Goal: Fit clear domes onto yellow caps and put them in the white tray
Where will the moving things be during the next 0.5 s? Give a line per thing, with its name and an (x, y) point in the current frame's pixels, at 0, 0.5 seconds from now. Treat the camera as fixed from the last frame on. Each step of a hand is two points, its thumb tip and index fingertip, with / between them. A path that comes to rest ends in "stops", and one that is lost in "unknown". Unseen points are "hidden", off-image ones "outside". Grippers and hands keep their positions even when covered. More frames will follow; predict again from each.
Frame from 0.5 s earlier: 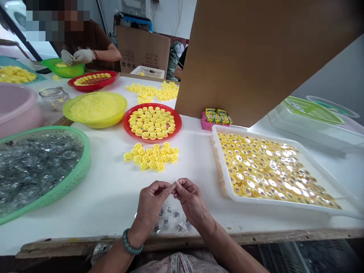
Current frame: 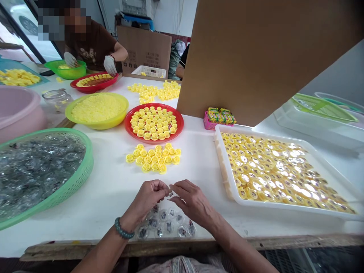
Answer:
clear plastic dome: (170, 193) (182, 187)
small dark picture insert: (171, 193) (182, 187)
left hand: (172, 190)/(170, 193) (165, 176)/(170, 169)
right hand: (173, 198)/(168, 190) (182, 192)/(178, 183)

